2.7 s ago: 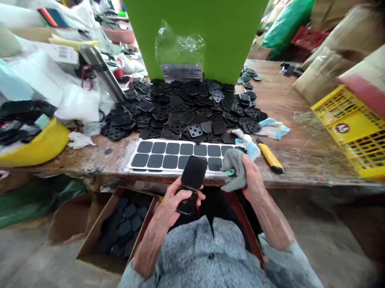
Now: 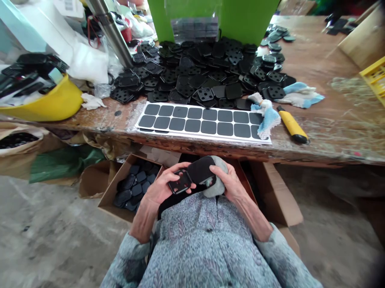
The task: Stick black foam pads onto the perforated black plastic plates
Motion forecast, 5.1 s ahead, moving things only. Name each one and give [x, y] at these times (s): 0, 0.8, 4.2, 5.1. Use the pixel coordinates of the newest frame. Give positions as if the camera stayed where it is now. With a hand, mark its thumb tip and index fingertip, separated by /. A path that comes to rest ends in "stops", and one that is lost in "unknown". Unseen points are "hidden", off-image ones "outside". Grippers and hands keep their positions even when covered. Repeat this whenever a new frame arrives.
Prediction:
gray-green cloth: [217, 178] [213, 179] hidden [377, 64]
black hinged perforated plate: [191, 175] [193, 163] hidden hidden
left hand: [180, 178]/[189, 166] [172, 160]/[177, 146] [219, 100]/[224, 85] [202, 94]/[204, 80]

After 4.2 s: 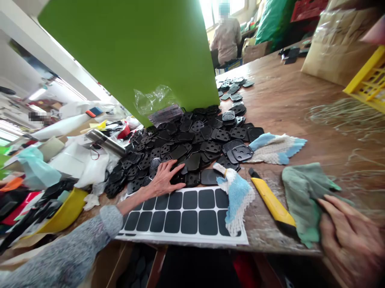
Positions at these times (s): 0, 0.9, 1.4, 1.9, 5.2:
blue and white cloth: [236, 196] [231, 195] [233, 197] [201, 215] [285, 207]
left hand: [183, 183]/[186, 165] [170, 178]/[170, 163] [169, 178]/[167, 162] [168, 197]/[180, 194] unknown

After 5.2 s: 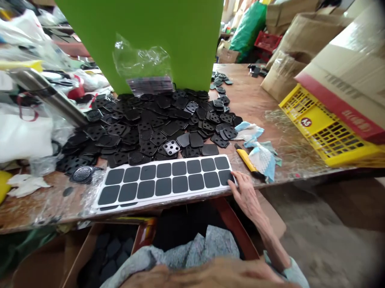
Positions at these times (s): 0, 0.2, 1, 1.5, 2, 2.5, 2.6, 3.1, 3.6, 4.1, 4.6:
black foam pad: [225, 178] [225, 178] [222, 182] [223, 181] [221, 183] [221, 183] [221, 183] [221, 183] [222, 183] [230, 184] [243, 183]
right hand: [231, 181]/[231, 173] [230, 184]/[230, 174] [230, 182]/[228, 181] [212, 152]/[209, 153] [221, 178]/[215, 175] [221, 177]/[218, 176] [221, 178]/[218, 177] [222, 177]/[219, 177] [221, 179]/[219, 178] [238, 180]/[235, 181] [252, 186]/[249, 180]

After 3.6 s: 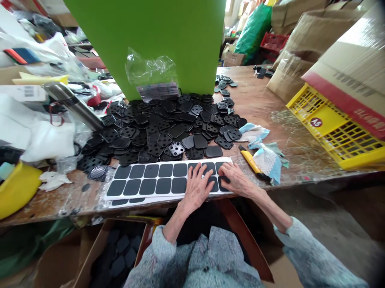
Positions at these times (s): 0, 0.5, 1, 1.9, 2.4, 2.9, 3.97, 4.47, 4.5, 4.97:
black hinged perforated plate: hidden hidden [181, 147] [185, 173] [188, 176] [190, 177] [189, 178] [187, 178] [186, 179] hidden
black foam pad: [224, 183] [231, 183] [244, 183] [205, 187] [200, 191] [193, 192] [191, 193] [189, 193] [188, 193] hidden
left hand: [213, 181]/[213, 172] [212, 182]/[214, 173] [183, 148]/[186, 140] [175, 165]/[190, 167] [179, 168]/[195, 169] [180, 170]/[196, 171] [179, 171]/[193, 173] stops
right hand: [224, 179]/[221, 178] [240, 180]/[237, 181] [254, 186]/[251, 181] [216, 187]/[218, 191] [210, 189]/[210, 195] [204, 190]/[204, 197] [202, 191]/[202, 195] [199, 192]/[199, 194] [199, 192]/[199, 193] [221, 165]/[216, 162]

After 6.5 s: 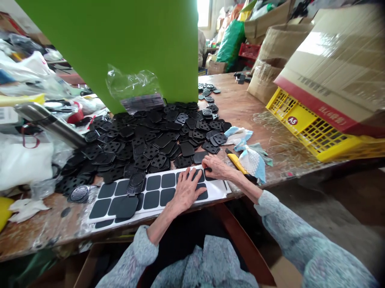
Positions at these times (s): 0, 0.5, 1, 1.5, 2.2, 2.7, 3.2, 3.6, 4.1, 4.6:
black hinged perforated plate: hidden hidden hidden hidden hidden [176, 166] [173, 183] [173, 190] [174, 194] [176, 194]
black foam pad: [209, 174] [209, 174] [210, 175] [208, 175] [240, 181] [219, 161] [189, 169] [196, 191] [191, 204] [180, 210]
left hand: [205, 188]/[202, 172] [205, 188]/[202, 173] [205, 189]/[202, 173] [205, 189]/[202, 173] [194, 150]/[186, 139] [174, 167]/[173, 170] [166, 171]/[171, 171] [159, 175]/[173, 177] [162, 178]/[179, 182] [162, 179]/[179, 183]
right hand: [207, 171]/[205, 169] [207, 172]/[207, 172] [208, 170]/[205, 170] [208, 171]/[205, 173] [247, 183]/[246, 181] [228, 164]/[230, 162] [200, 173]/[201, 172] [211, 189]/[213, 188] [206, 201]/[205, 204] [196, 205]/[194, 207]

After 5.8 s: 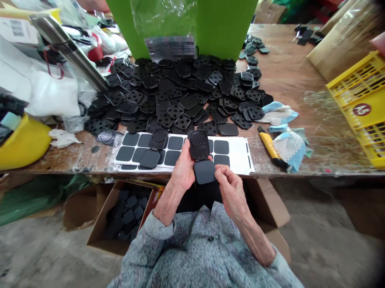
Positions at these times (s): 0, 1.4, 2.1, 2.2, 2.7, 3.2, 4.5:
black hinged perforated plate: [202, 158] [200, 159] [200, 159] [201, 159] [200, 159] [200, 159] [153, 138]
left hand: [189, 140]/[207, 146] [187, 140]/[206, 150] [187, 140]/[205, 151] [188, 141]/[205, 151] [188, 140]/[205, 151] [188, 140]/[205, 150] [160, 135]/[157, 127]
right hand: [218, 171]/[216, 178] [218, 174]/[216, 180] [217, 174]/[214, 180] [218, 174]/[214, 180] [216, 174]/[213, 180] [215, 174]/[213, 180] [220, 159]/[214, 155]

